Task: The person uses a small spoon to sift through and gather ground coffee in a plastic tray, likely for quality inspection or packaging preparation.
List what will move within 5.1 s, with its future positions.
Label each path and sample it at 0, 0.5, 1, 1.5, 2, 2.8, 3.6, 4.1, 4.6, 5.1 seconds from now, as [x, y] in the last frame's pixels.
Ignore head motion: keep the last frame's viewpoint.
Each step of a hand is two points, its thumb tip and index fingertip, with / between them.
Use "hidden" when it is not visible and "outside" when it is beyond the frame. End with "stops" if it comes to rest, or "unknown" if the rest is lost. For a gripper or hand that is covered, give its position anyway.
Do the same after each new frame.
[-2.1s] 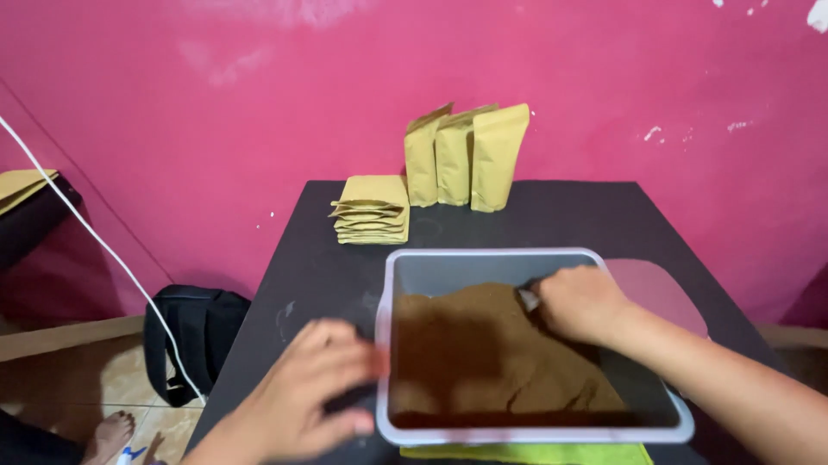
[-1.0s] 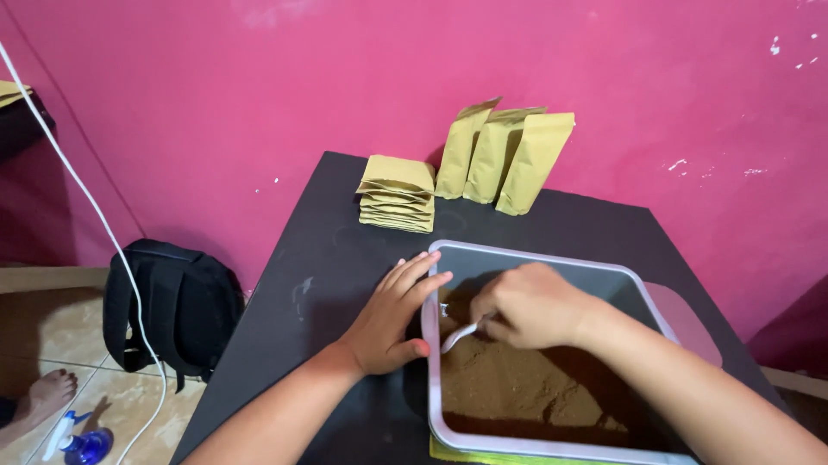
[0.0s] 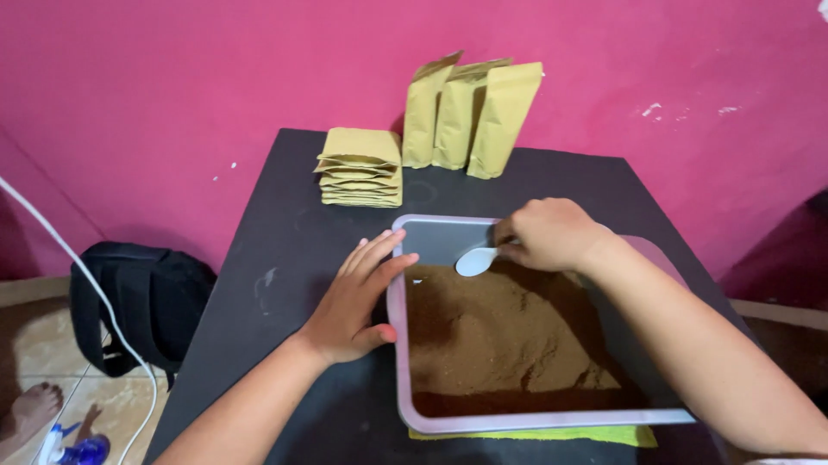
small white plastic spoon: [490, 254] [549, 262] [557, 277] [561, 293] [564, 310] [488, 292] [561, 286] [555, 280] [554, 274] [564, 279]
gray plastic tray of ground coffee: [530, 325] [512, 326] [504, 325] [491, 358] [513, 339] [531, 327] [520, 331] [519, 330] [524, 331] [511, 337]
left hand: [390, 353]/[417, 257] [392, 340]/[412, 257] [387, 325]/[405, 254] [366, 329]/[368, 305] [393, 338]/[395, 268] [452, 417]/[403, 401] [452, 426]/[418, 390] [453, 428]/[420, 393] [452, 421]/[415, 388] [427, 377]/[415, 385]
right hand: [506, 251]/[507, 246] [573, 249]/[584, 255] [583, 265]/[590, 268] [608, 329]/[615, 327] [590, 305]/[595, 306] [516, 279]/[517, 278] [586, 282]/[587, 282] [575, 280]/[574, 277] [575, 275]/[566, 273] [591, 272]/[590, 268]

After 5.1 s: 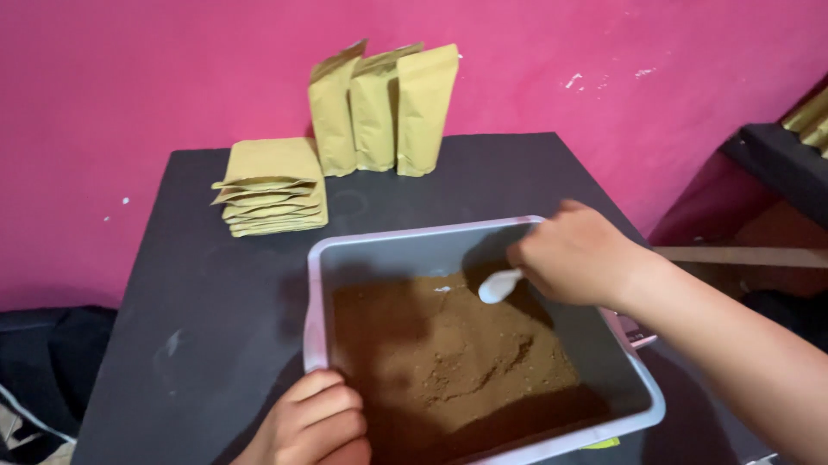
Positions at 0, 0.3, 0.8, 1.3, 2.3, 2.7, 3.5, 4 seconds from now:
small white plastic spoon: [511, 278] [483, 289] [473, 286] [426, 286] [426, 286] [426, 286] [409, 289] [410, 282]
left hand: [370, 435]/[356, 450] [374, 426]/[360, 437] [374, 428]/[357, 435] [369, 427]/[354, 445] [374, 432]/[354, 446] [374, 435]/[358, 448] [375, 444]/[354, 459] [376, 454]/outside
right hand: [538, 266]/[536, 261] [505, 277]/[497, 277] [474, 263]/[478, 259] [529, 331]/[529, 335] [508, 288]/[524, 294] [474, 320]/[513, 318] [424, 290]/[455, 282] [432, 290]/[442, 285]

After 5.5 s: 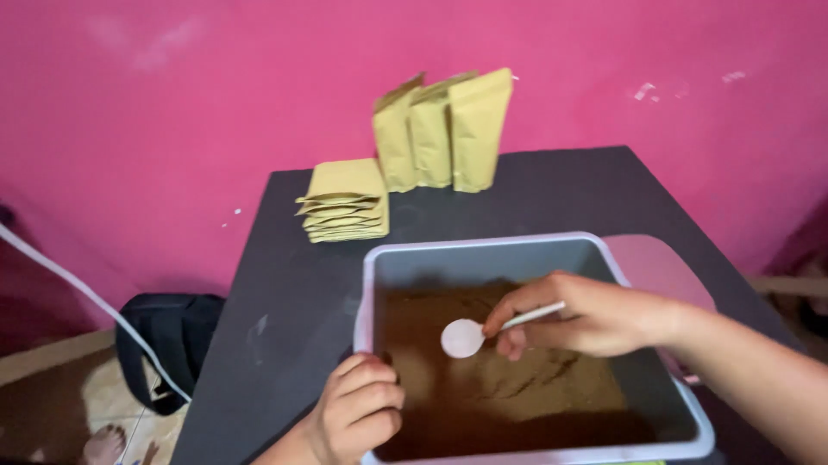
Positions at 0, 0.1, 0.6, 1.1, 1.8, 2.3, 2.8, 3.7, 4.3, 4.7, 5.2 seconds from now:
small white plastic spoon: [498, 328] [460, 332] [446, 307] [465, 278] [446, 281] [449, 328] [551, 361] [494, 294] [518, 360] [518, 334] [503, 377]
gray plastic tray of ground coffee: [515, 349] [522, 350] [514, 356] [490, 366] [505, 318] [510, 332] [515, 346] [521, 351] [521, 358] [513, 352] [515, 347]
left hand: [409, 414]/[394, 420] [410, 446]/[404, 415] outside/[413, 409] outside/[406, 412] [421, 343]/[414, 338] unknown
right hand: [532, 334]/[493, 340] [474, 339]/[450, 343] [446, 292]/[446, 298] [467, 264]/[463, 269] [443, 290]/[443, 291] [454, 341]/[447, 340] [578, 380]/[551, 372] [522, 294]/[503, 289] [526, 337]/[506, 353] [528, 328]/[517, 336] [520, 344]/[508, 353]

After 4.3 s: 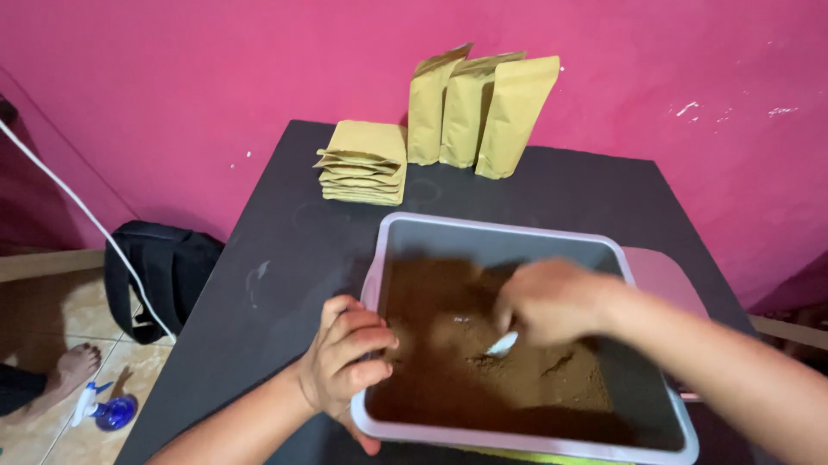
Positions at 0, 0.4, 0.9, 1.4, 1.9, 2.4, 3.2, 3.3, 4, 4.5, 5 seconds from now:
small white plastic spoon: [508, 340] [512, 315] [491, 353] [515, 292] [505, 274] stops
left hand: [380, 454]/[390, 366] [386, 443]/[388, 362] [386, 397]/[387, 367] [381, 440]/[383, 363] [353, 462]/[392, 369] [469, 318]/[464, 318] [487, 294]/[482, 308] [498, 299]/[487, 299] [462, 315]/[450, 304] [441, 322]/[438, 317] [444, 312]/[434, 308]
right hand: [521, 319]/[497, 332] [524, 310]/[511, 317] [514, 324]/[501, 331] [539, 298]/[530, 291] [526, 276]/[525, 270] [523, 273]/[522, 276] [532, 277]/[526, 276] stops

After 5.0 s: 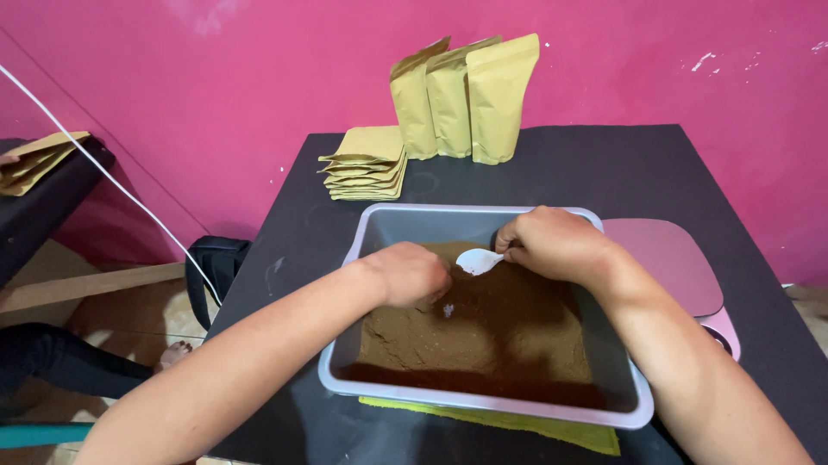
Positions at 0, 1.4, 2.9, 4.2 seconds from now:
left hand: [436, 297]/[427, 293] [457, 277]/[445, 277] [437, 296]/[439, 291] [409, 194]/[402, 217]

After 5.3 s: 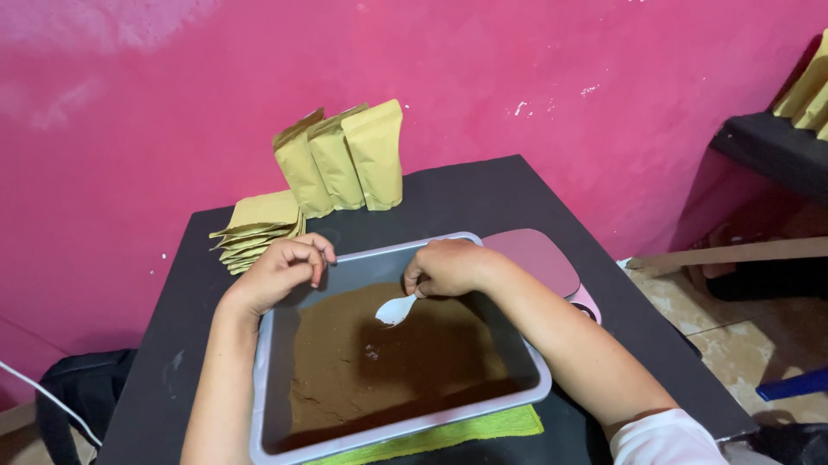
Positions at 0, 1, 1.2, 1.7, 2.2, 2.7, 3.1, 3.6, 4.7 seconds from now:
small white plastic spoon: [408, 302] [408, 303] [408, 303] [407, 303] [407, 302] [408, 298] [416, 279] [398, 261] [351, 298]
left hand: [317, 274]/[322, 284] [336, 275]/[334, 274] [333, 267]/[329, 275] [334, 267]/[338, 261] [330, 256]/[337, 255] [323, 246]/[325, 259] [329, 248]/[330, 252] [326, 249]/[330, 246] [331, 255]/[337, 245]
right hand: [421, 293]/[413, 294] [420, 294]/[414, 295] [420, 294]/[414, 295] [420, 294]/[414, 295] [420, 294]/[412, 294] [420, 293]/[415, 292] [431, 275]/[437, 266] [413, 260]/[412, 258] [366, 293]/[363, 293]

